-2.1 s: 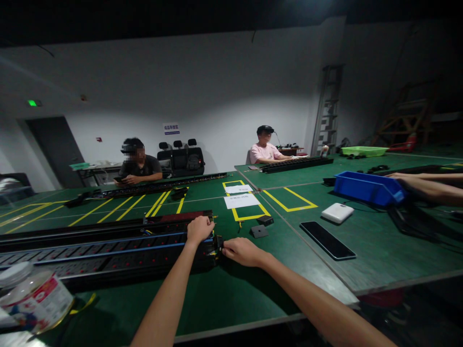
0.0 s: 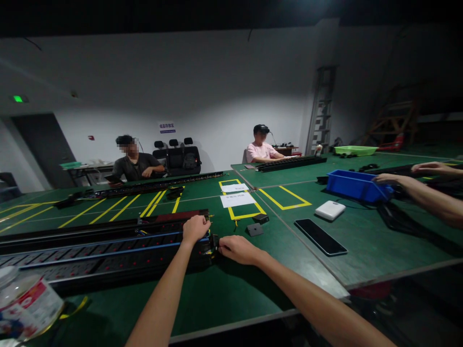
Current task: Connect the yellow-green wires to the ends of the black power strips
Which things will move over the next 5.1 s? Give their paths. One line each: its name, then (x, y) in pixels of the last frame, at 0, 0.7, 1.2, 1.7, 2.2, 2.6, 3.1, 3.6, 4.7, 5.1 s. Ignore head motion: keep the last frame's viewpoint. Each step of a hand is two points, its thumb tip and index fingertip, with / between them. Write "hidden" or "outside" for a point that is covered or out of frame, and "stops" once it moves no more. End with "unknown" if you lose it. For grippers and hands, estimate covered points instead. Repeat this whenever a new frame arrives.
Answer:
black socket module: (261, 219) (261, 219) (261, 219) (259, 219) (257, 219) (256, 214) (262, 208) (262, 208) (258, 209) (258, 210)
right hand: (221, 250)/(224, 254) (222, 250)/(225, 254) (231, 240)/(233, 243) (264, 214)/(266, 215) (259, 217)/(263, 216) (262, 211)/(263, 213) (266, 205)/(269, 211) (267, 207)/(269, 210) (258, 208)/(264, 208) (259, 209)/(263, 211)

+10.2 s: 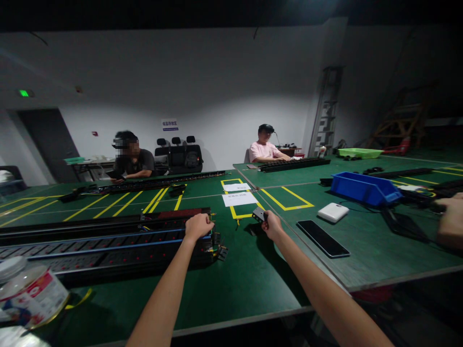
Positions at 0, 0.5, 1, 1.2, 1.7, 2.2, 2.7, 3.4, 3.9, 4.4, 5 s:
black socket module: (260, 215) (259, 215) (258, 213) (243, 213) (219, 221) (217, 227) stops
right hand: (265, 213)/(265, 214) (265, 212)/(265, 214) (264, 207)/(261, 210) (247, 209)/(243, 210) (221, 214)/(218, 219) (216, 218)/(213, 220) (217, 217)/(214, 224) (214, 219)/(211, 225) stops

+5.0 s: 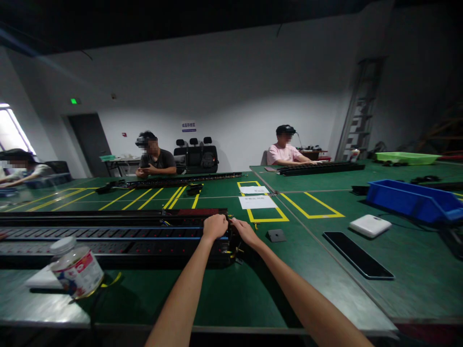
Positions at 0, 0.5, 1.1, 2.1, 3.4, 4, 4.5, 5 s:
right hand: (232, 218)/(228, 227) (232, 218)/(227, 225) (232, 218)/(227, 225) (232, 219)/(227, 225) (232, 218)/(227, 226) (235, 215)/(226, 222) (241, 214)/(237, 221) (253, 225)/(256, 224)

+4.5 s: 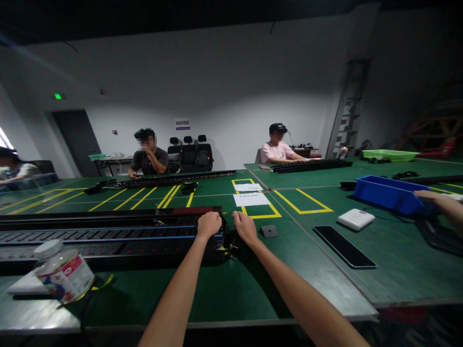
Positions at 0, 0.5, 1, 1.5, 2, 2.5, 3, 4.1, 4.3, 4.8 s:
short yellow-green wire: hidden (243, 224) (242, 221) (241, 214) (242, 218) (241, 218) (240, 218) (229, 218) (227, 219) (228, 222)
right hand: (235, 212)/(231, 218) (247, 222)/(250, 221) (245, 221)/(243, 222) (242, 216)/(240, 217) (240, 212)/(241, 216) unknown

